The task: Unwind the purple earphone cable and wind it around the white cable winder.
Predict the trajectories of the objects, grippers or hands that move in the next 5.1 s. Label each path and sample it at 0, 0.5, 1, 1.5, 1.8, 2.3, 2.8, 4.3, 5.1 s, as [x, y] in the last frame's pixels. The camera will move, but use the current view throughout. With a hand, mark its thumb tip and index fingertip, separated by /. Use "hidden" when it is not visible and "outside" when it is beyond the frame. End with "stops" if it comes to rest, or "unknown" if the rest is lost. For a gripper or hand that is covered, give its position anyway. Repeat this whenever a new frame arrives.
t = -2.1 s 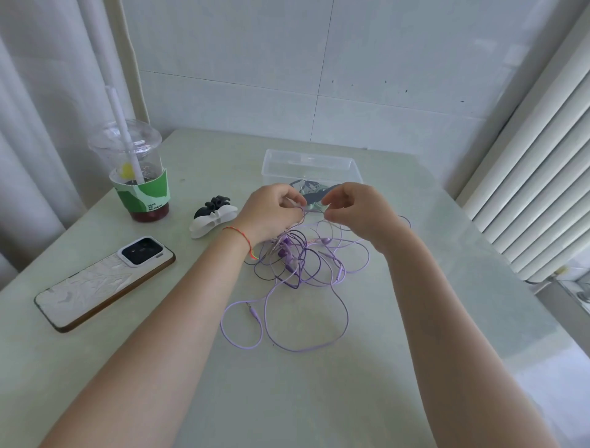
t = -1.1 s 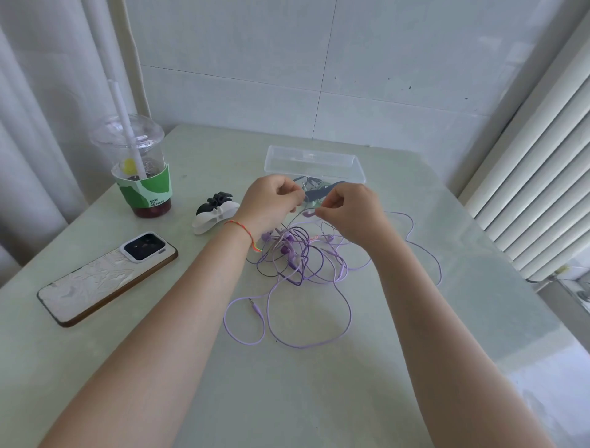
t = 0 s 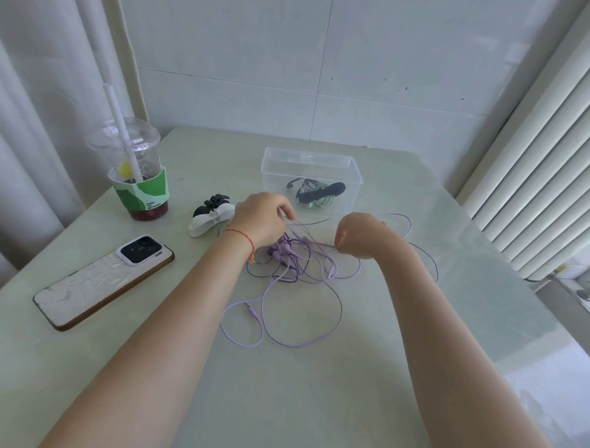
purple earphone cable: [306, 240] [317, 214] [318, 205] [314, 213] [317, 217] [321, 201] [316, 197] [314, 217] [305, 213]
tangled purple earphones: [289, 260] [286, 258] [278, 254] [283, 257] [278, 254] [282, 259] [267, 257] [273, 263] [273, 263]
left hand: [273, 218]/[294, 218] [312, 210]/[315, 206] [297, 200]/[295, 204] [313, 206]/[307, 208] [270, 216]/[270, 220] [318, 210]/[317, 214] [290, 181]/[290, 187] [321, 209]/[326, 203] [300, 181]/[308, 199]
right hand: [350, 242]/[346, 245] [346, 183]/[340, 180] [369, 204]/[361, 188] [324, 187]/[318, 202] [390, 165]/[374, 164] [358, 172]/[343, 172] [385, 196]/[372, 184] [321, 202]/[313, 192] [324, 215]/[333, 177]

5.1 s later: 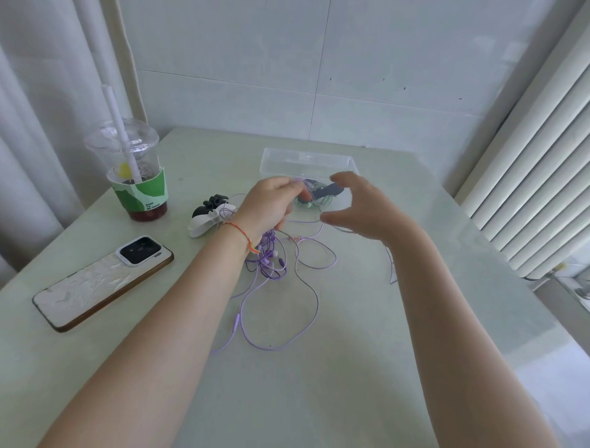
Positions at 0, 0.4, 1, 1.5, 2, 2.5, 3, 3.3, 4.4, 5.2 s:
purple earphone cable: [304, 212] [301, 182] [321, 184] [311, 206] [317, 207] [321, 188] [321, 192] [325, 199] [310, 209] [294, 190]
left hand: [299, 181]/[306, 198] [253, 166]/[263, 175] [308, 183]/[306, 208] [309, 187]/[316, 200] [310, 210]/[313, 220] [319, 210]/[320, 200] [297, 221]/[312, 220] [307, 217]/[311, 224] [317, 194]/[332, 204] [292, 170]/[302, 166]
right hand: [323, 215]/[331, 177] [326, 196]/[325, 203] [343, 178]/[338, 185] [347, 190]/[332, 169] [333, 198]/[323, 198] [351, 159]/[343, 157] [353, 161]/[345, 158] [351, 162]/[342, 159] [335, 172]/[326, 171] [297, 212]/[287, 222]

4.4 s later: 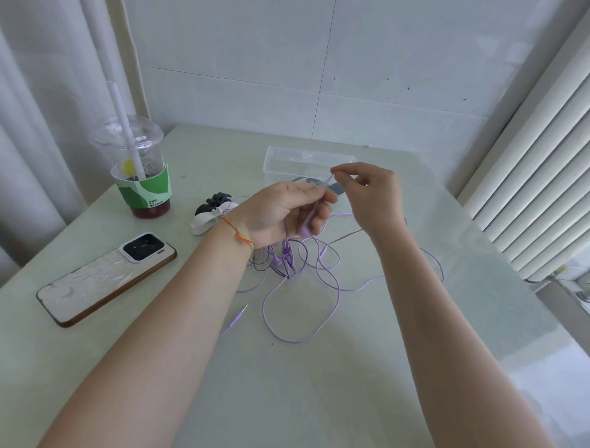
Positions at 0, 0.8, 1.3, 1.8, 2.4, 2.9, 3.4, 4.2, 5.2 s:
purple earphone cable: [313, 208] [298, 189] [297, 192] [317, 206] [307, 189] [295, 197] [304, 204] [308, 209] [309, 210]
left hand: [321, 193]/[336, 204] [296, 169]/[306, 164] [294, 179]/[305, 181] [319, 190]/[326, 202] [305, 177]/[313, 167] [295, 191]/[303, 185] [311, 202]/[315, 204] [314, 203]/[320, 208] [315, 200]/[328, 206]
right hand: [339, 171]/[330, 170] [300, 210]/[290, 220] [304, 204]/[297, 217] [336, 171]/[333, 177] [309, 202]/[312, 219] [314, 205]/[311, 213] [311, 201]/[313, 210] [309, 200]/[309, 202] [313, 193]/[311, 194]

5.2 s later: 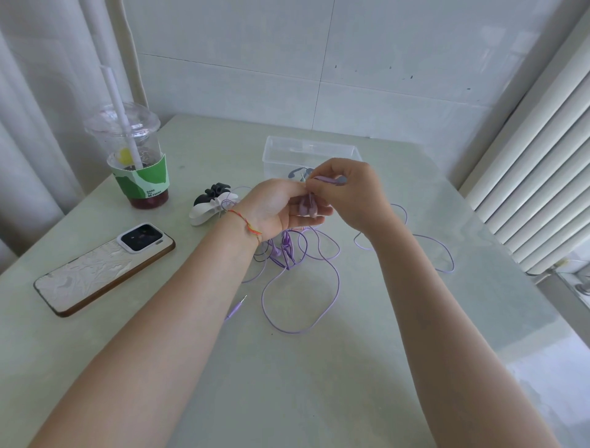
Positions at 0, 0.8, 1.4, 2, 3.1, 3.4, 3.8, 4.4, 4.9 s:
purple earphone cable: [309, 200] [299, 181] [294, 190] [313, 195] [298, 177] [301, 188] [314, 198] [311, 169] [300, 181]
left hand: [315, 189]/[328, 196] [298, 159]/[313, 161] [299, 183]/[308, 182] [320, 184]/[337, 190] [296, 179]/[307, 167] [302, 189]/[312, 180] [312, 204]/[332, 195] [312, 177]/[327, 161] [304, 186]/[312, 168]
right hand: [313, 183]/[311, 184] [314, 188]/[309, 198] [314, 198]/[315, 207] [335, 166]/[335, 172] [308, 198]/[295, 199] [316, 191]/[313, 198] [327, 179]/[324, 182] [314, 189]/[313, 208] [309, 198]/[308, 205]

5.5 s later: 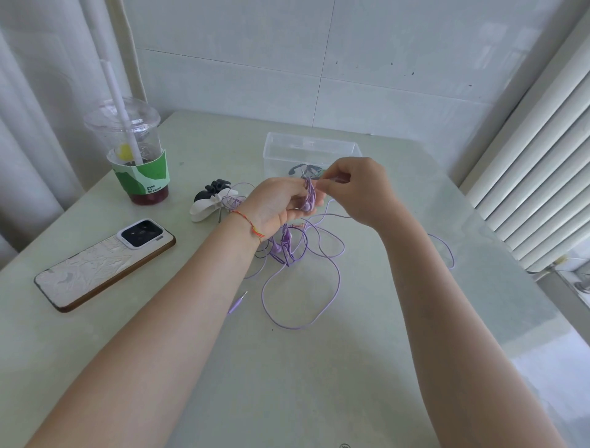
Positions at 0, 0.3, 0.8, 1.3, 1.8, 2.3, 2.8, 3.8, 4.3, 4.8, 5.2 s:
purple earphone cable: [309, 195] [314, 199] [319, 180] [304, 172] [301, 179] [310, 197] [313, 189] [293, 180] [295, 179] [299, 185] [307, 199]
left hand: [307, 194]/[320, 192] [311, 191]/[325, 196] [319, 184]/[335, 168] [301, 171]/[315, 160] [303, 184]/[315, 166] [311, 196]/[326, 198] [315, 170]/[318, 183] [293, 164]/[305, 167] [296, 183]/[308, 171] [298, 191]/[311, 181] [319, 179]/[326, 198]
right hand: [320, 181]/[323, 186] [327, 174]/[327, 178] [336, 184]/[329, 194] [308, 199]/[303, 213] [311, 196]/[305, 204] [318, 185]/[327, 188] [326, 167]/[330, 175] [309, 196]/[310, 205] [306, 197]/[304, 207] [320, 187]/[317, 196] [330, 166]/[334, 171]

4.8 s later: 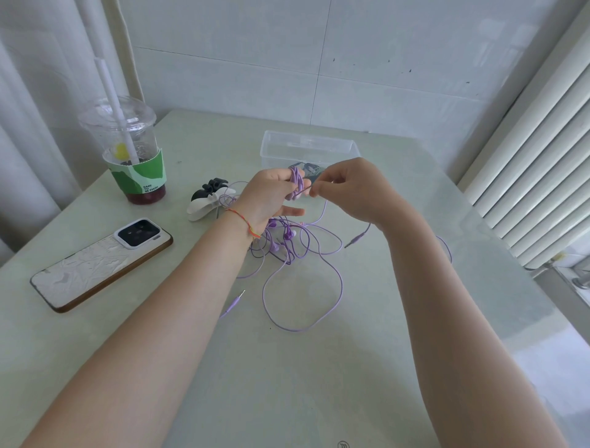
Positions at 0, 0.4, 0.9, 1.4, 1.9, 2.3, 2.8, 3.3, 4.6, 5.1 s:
purple earphone cable: [296, 183] [304, 197] [291, 169] [292, 181] [299, 198] [304, 202] [302, 203] [299, 202] [300, 201] [267, 189]
left hand: [295, 190]/[309, 179] [316, 177]/[323, 196] [285, 148]/[306, 151] [290, 160]/[309, 170] [311, 167]/[312, 201] [312, 182]/[320, 202] [316, 175]/[321, 210] [306, 192]/[314, 204] [297, 187]/[303, 187] [221, 189]/[229, 182]
right hand: [317, 186]/[315, 195] [327, 164]/[331, 169] [312, 198]/[298, 206] [312, 194]/[307, 211] [307, 175]/[318, 182] [316, 182]/[312, 180] [319, 187]/[318, 191] [318, 194]/[307, 188] [305, 191]/[303, 188] [271, 184]/[256, 187]

